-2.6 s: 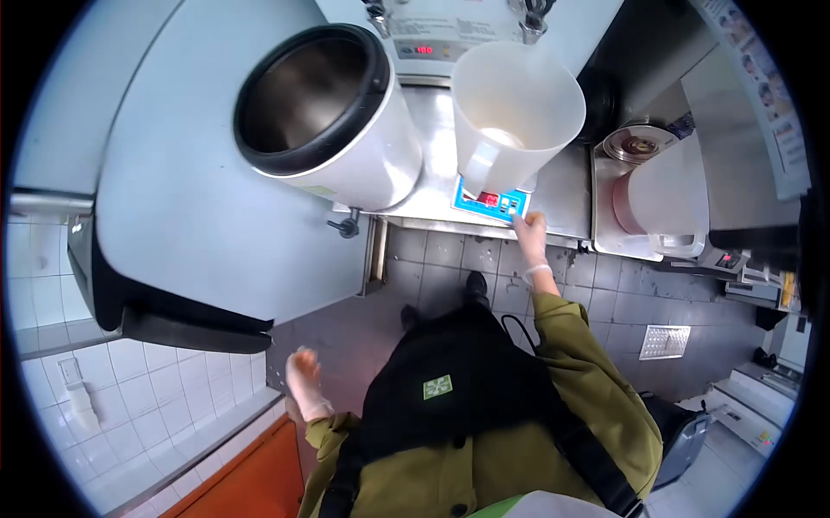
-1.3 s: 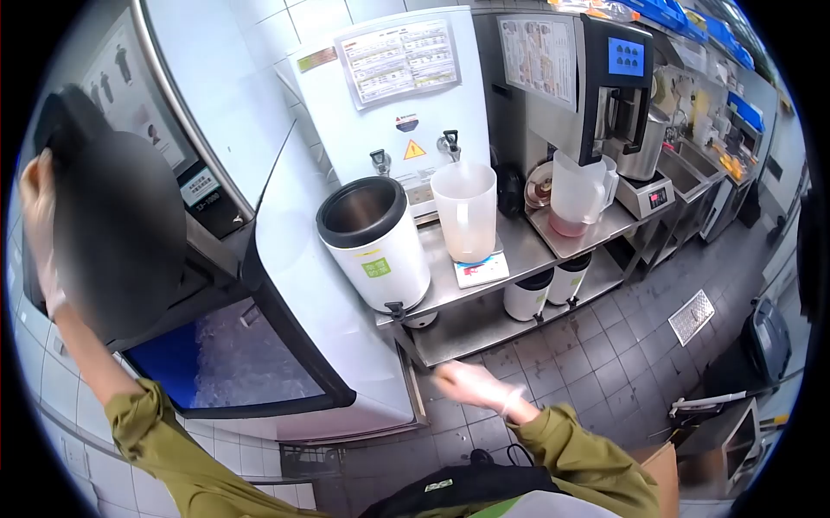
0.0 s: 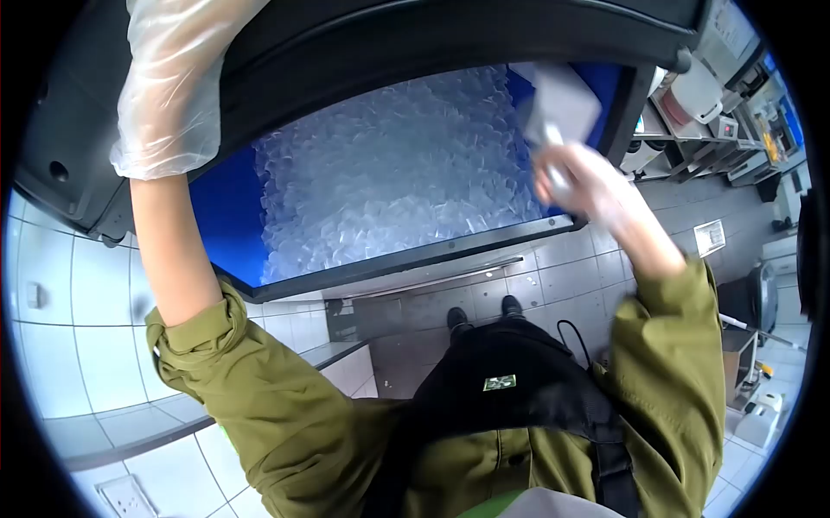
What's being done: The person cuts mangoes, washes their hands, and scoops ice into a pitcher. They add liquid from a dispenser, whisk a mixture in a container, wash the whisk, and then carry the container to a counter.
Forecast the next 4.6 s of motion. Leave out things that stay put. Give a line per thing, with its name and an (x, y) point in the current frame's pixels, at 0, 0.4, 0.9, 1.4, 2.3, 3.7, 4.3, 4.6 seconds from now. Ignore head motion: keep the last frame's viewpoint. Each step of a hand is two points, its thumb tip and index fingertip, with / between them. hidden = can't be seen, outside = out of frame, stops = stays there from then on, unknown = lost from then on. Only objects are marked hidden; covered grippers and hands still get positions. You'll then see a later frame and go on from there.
black ice machine lid: (389, 32) (370, 44) (374, 37) (409, 17) outside (301, 40) outside (388, 17)
white plastic ice scoop: (560, 114) (495, 152) (460, 142) (482, 119) (684, 231) (728, 44) (578, 226) (483, 166)
right hand: (537, 164)/(540, 162) (503, 161)/(500, 176) (468, 144)/(457, 148) (504, 161)/(485, 162) (705, 314)/(680, 313) (741, 70)/(736, 72) (629, 259)/(620, 278) (484, 164)/(487, 178)

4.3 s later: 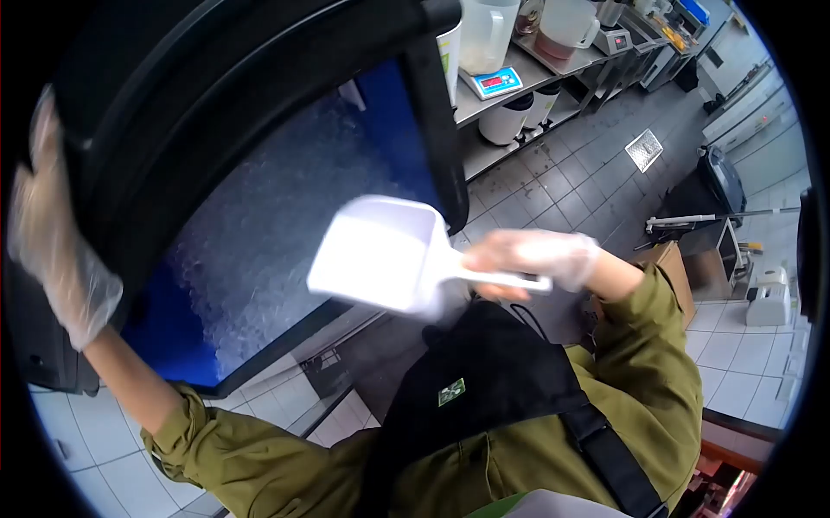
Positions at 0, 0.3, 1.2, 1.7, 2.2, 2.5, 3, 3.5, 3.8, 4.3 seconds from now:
black ice machine lid: (182, 104) (191, 134) (183, 140) (177, 87) (147, 135) (127, 199) (170, 154) (171, 146) (142, 153) (141, 109)
white plastic ice scoop: (396, 259) (340, 212) (311, 180) (534, 207) outside outside outside (411, 232) (360, 168) (365, 147)
right hand: (471, 266)/(474, 286) (343, 208)/(352, 219) (343, 194)/(347, 210) (633, 220)/(619, 244) outside outside outside (506, 266)/(485, 271) (352, 199)/(359, 197) (349, 175)/(353, 171)

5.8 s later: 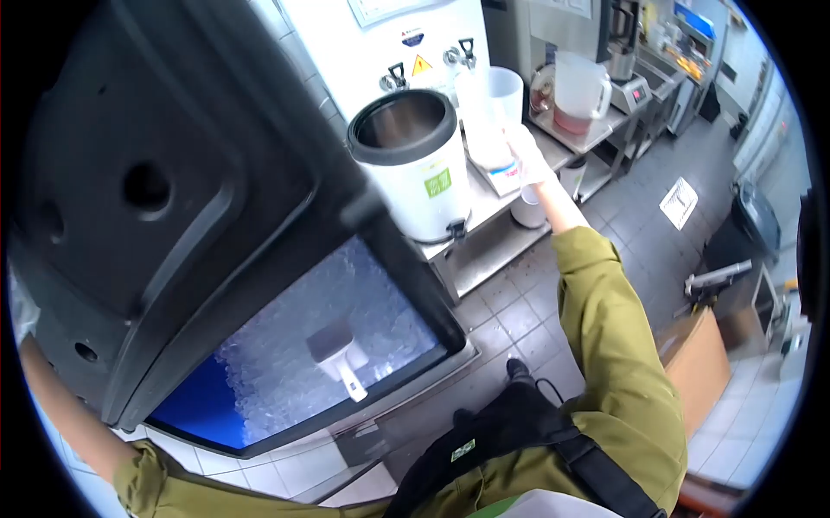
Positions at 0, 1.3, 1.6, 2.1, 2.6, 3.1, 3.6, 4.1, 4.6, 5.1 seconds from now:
translucent plastic pitcher: (490, 114) (647, 243) (696, 183) (709, 124) (667, 69) (629, 79) (630, 100) (627, 108) (637, 94) (661, 71)
black ice machine lid: (175, 194) (315, 351) stops
right hand: (498, 133)/(489, 129) (702, 209)/(702, 222) (729, 170)/(729, 180) (721, 102)/(721, 108) (672, 48)/(673, 52) (633, 57)/(634, 59) (623, 74)/(624, 76) (619, 83)/(618, 84) (628, 72)/(627, 72) (673, 50)/(672, 55)

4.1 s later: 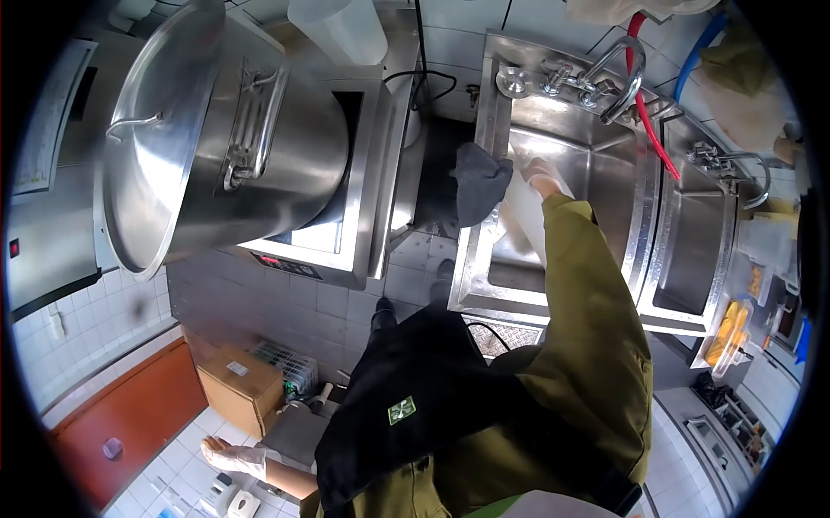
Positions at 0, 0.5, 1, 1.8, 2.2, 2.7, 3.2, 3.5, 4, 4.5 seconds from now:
translucent plastic pitcher: (525, 207) (565, 229) (473, 374) (149, 320) (120, 293) (78, 240) (78, 208) stops
large translucent tea pitcher: (140, 216) (140, 216) (140, 216) (123, 242) (98, 277) (58, 267) (54, 247) (54, 240) (58, 222) (55, 232)
left hand: (203, 448)/(200, 442) (203, 428)/(204, 428) (176, 386)/(178, 384) (106, 269)/(112, 268) (85, 299)/(91, 295) (42, 272)/(45, 269) (41, 228)/(44, 235) (43, 216)/(43, 224) (52, 194)/(49, 200) (43, 210)/(42, 217)
right hand: (522, 171)/(527, 169) (566, 184)/(570, 181) (508, 428)/(513, 405) (148, 361)/(164, 357) (116, 318)/(125, 320) (89, 247)/(93, 246) (96, 213)/(99, 211) stops

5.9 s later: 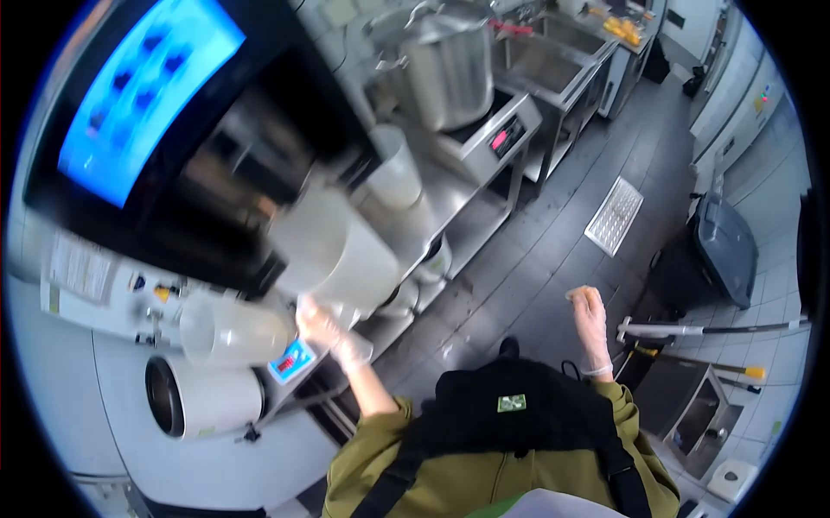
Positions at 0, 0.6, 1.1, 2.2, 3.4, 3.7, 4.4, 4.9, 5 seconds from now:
large translucent tea pitcher: (333, 253) (365, 194) stops
left hand: (305, 302)/(315, 303) (376, 268)/(368, 281) outside outside outside outside outside stops
right hand: (577, 293)/(572, 295) outside outside outside outside outside outside outside outside

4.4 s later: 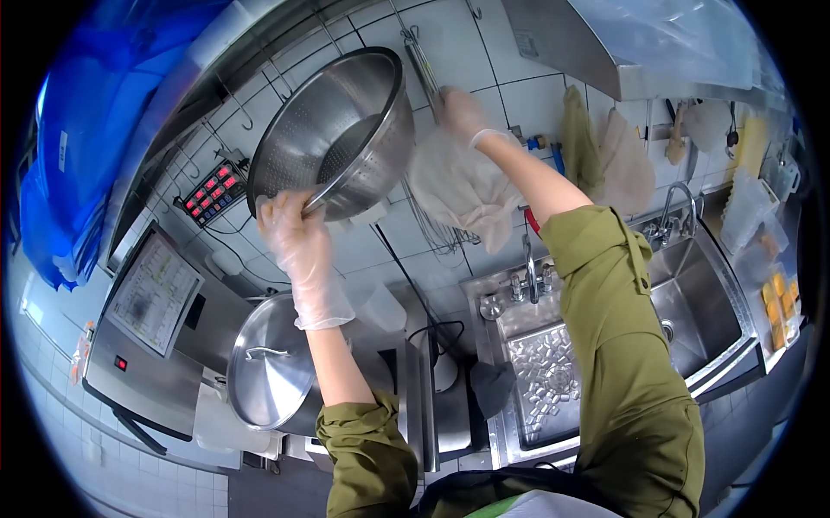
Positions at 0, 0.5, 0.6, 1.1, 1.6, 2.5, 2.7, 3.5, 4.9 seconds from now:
white cloth strainer: (464, 184) (507, 174) (510, 174) (519, 175) (518, 163) (515, 171) (514, 158) hidden hidden
long metal whisk: (431, 194) (431, 194) (431, 194) (431, 194) (431, 194) (431, 194) (451, 147) (501, 193) (118, 442)
left hand: (317, 203)/(316, 193) (315, 205)/(314, 195) (316, 205)/(315, 195) (314, 206)/(311, 196) (315, 207)/(314, 197) (322, 205)/(321, 194) (322, 205)/(323, 195) (329, 208)/(327, 195) (149, 491)/(146, 487)
right hand: (436, 100)/(441, 102) (501, 73)/(502, 76) (501, 72)/(502, 77) (497, 71)/(501, 75) (501, 60)/(502, 66) (488, 74)/(494, 67) (432, 101)/(444, 96) (417, 66)/(444, 80) (89, 447)/(91, 445)

